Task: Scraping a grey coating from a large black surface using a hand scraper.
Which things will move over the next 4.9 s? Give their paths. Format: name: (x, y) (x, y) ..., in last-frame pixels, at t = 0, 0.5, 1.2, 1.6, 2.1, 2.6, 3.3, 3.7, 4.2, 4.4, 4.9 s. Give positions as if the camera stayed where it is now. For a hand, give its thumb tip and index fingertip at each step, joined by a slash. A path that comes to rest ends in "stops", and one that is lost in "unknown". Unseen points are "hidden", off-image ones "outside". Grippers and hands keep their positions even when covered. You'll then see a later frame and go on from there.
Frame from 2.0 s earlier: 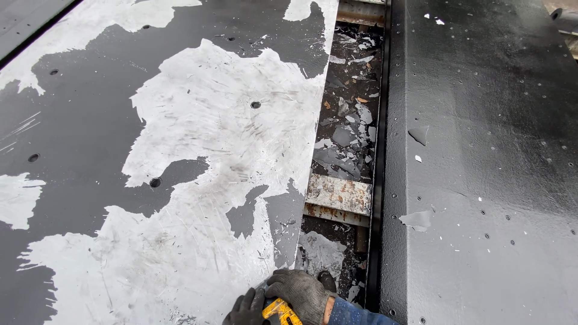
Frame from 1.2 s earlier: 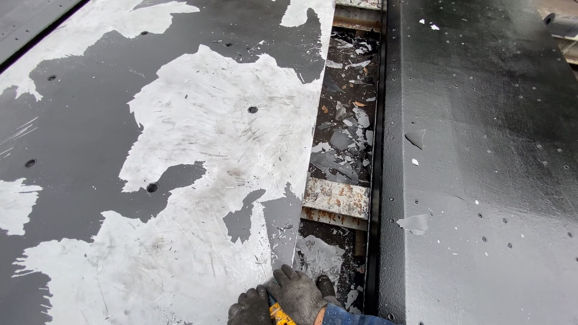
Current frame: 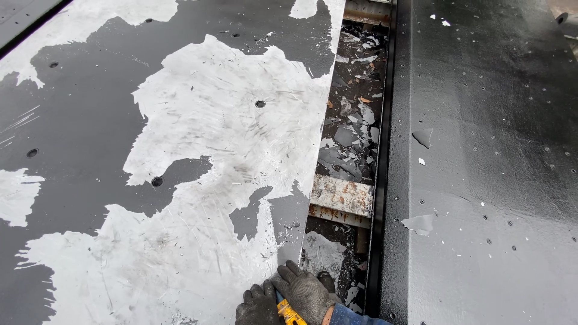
yellow-handled hand scraper: (285, 309) (288, 305) (292, 290) (293, 296) (295, 300) (297, 299) (296, 298) (296, 298) (294, 287) (299, 299) (300, 295)
left hand: (271, 310)/(266, 282) (273, 313)/(268, 280) (275, 284)/(268, 267) (276, 292)/(270, 274) (279, 296)/(272, 280) (279, 295)/(272, 280) (281, 296)/(273, 278) (279, 293)/(271, 277) stops
right hand: (284, 295)/(276, 280) (287, 291)/(279, 277) (285, 277)/(277, 264) (290, 283)/(280, 269) (289, 288)/(282, 273) (290, 288)/(284, 272) (292, 287)/(284, 273) (292, 284)/(284, 271) (290, 280)/(280, 267) (292, 286)/(282, 271) (294, 285)/(285, 269)

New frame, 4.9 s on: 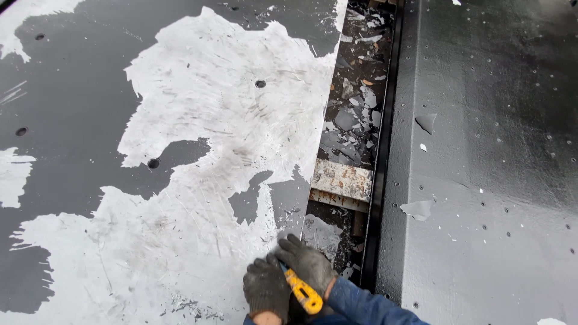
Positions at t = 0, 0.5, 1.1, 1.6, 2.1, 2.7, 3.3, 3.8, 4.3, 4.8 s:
yellow-handled hand scraper: (294, 280) (294, 280) (302, 310) (307, 322) outside (302, 311) (302, 308) (300, 312) (302, 303) (307, 303)
left hand: (272, 275)/(266, 263) (275, 274)/(268, 262) (283, 305)/(274, 277) (291, 312)/(279, 279) (290, 317)/(280, 285) (290, 320)/(280, 290) (290, 316)/(279, 291) (287, 310)/(277, 287) (286, 307)/(275, 281) (291, 310)/(277, 285)
right hand: (288, 270)/(279, 254) (289, 268)/(279, 254) (293, 287)/(282, 272) (288, 305)/(283, 278) (285, 295)/(277, 282) (277, 302)/(273, 280) (277, 306)/(273, 282) (279, 313)/(274, 283) (272, 300)/(271, 277) (274, 308)/(273, 279)

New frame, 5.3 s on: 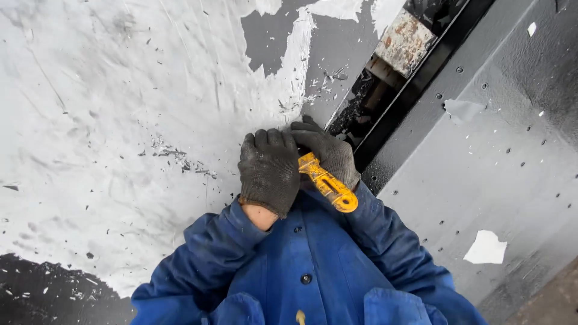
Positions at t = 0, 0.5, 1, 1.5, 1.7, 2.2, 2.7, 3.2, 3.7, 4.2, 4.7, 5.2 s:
yellow-handled hand scraper: (312, 168) (310, 161) (315, 148) (312, 182) (313, 180) (319, 188) (320, 185) (325, 162) (326, 157) (318, 151) (311, 127) (310, 116)
left hand: (290, 164)/(282, 142) (289, 162)/(280, 139) (296, 155)/(288, 129) (294, 165)/(290, 140) (294, 164)/(291, 140) (299, 163)/(299, 143) (299, 163)/(301, 144) (306, 147)/(305, 128) (304, 139)/(306, 115) (297, 140)/(298, 120) (297, 125)/(295, 102) (296, 115)/(293, 92)
right hand: (282, 177)/(288, 133) (288, 166)/(289, 135) (291, 151)/(296, 122) (301, 153)/(291, 136) (300, 153)/(292, 135) (309, 159)/(303, 142) (309, 167)/(314, 139) (302, 152)/(312, 122) (306, 136)/(312, 112) (316, 138)/(319, 124) (315, 116)/(311, 102) (317, 102)/(307, 92)

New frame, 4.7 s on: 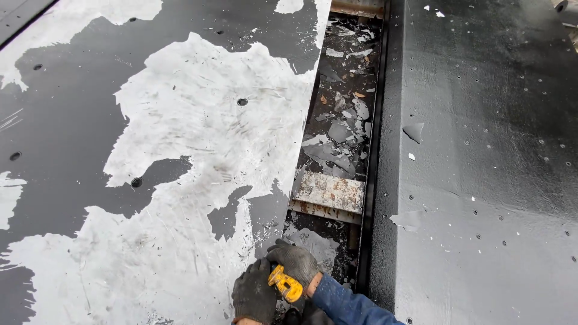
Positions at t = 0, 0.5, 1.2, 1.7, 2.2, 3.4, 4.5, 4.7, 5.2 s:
yellow-handled hand scraper: (279, 277) (277, 269) (266, 258) (266, 254) (270, 248) (274, 293) (272, 263) (272, 268) (267, 269)
left hand: (271, 280)/(265, 262) (267, 272)/(261, 256) (262, 256)/(254, 243) (264, 252)/(258, 243) (269, 251)/(261, 238) (263, 281)/(250, 261) (258, 254)/(245, 242) (264, 252)/(244, 241) (251, 252)/(238, 240)
right hand: (274, 267)/(268, 258) (274, 256)/(266, 252) (264, 243)/(256, 239) (261, 242)/(256, 239) (264, 241)/(259, 236) (270, 283)/(249, 258) (256, 251)/(242, 244) (251, 250)/(238, 243) (253, 248)/(235, 242)

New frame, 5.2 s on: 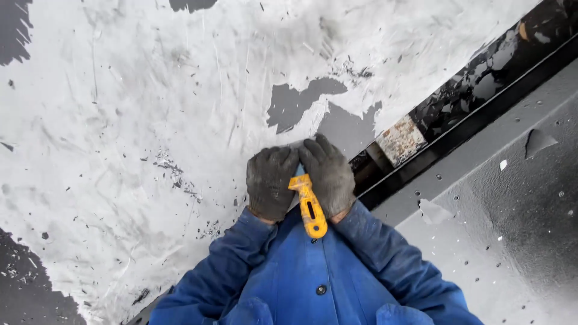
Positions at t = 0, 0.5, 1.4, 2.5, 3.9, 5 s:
yellow-handled hand scraper: (303, 188) (302, 186) (302, 200) (301, 204) (294, 208) (279, 190)
left hand: (297, 162)/(298, 142) (297, 164)/(299, 145) (298, 177)/(299, 156) (261, 205)/(263, 172) (282, 184)/(289, 155) (274, 170)/(278, 150)
right hand: (306, 160)/(299, 142) (304, 163)/(299, 146) (308, 171)/(298, 154) (315, 186)/(301, 160) (290, 168)/(296, 156) (275, 175)/(284, 147)

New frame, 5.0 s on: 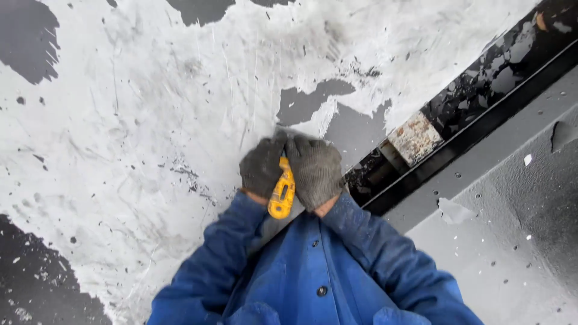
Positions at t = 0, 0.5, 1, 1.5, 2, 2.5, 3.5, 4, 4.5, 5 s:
yellow-handled hand scraper: (286, 171) (292, 162) (298, 165) (299, 171) (299, 177) (289, 151) (295, 156) (300, 158) (300, 166) (309, 136)
left hand: (280, 150)/(283, 129) (292, 139)/(288, 121) (296, 140)/(300, 122) (294, 145)/(294, 130) (292, 150)/(295, 131) (284, 160)/(289, 143) (297, 129)/(299, 112) (296, 137)/(303, 121) (300, 138)/(304, 125) (305, 133)/(306, 125)
right hand: (282, 156)/(289, 127) (289, 144)/(297, 128) (300, 134)/(310, 138) (297, 148)/(305, 146) (304, 151)/(304, 138) (294, 161)/(297, 148) (307, 121)/(311, 126) (320, 138)/(318, 132) (309, 131)/(315, 137) (332, 128)/(320, 143)

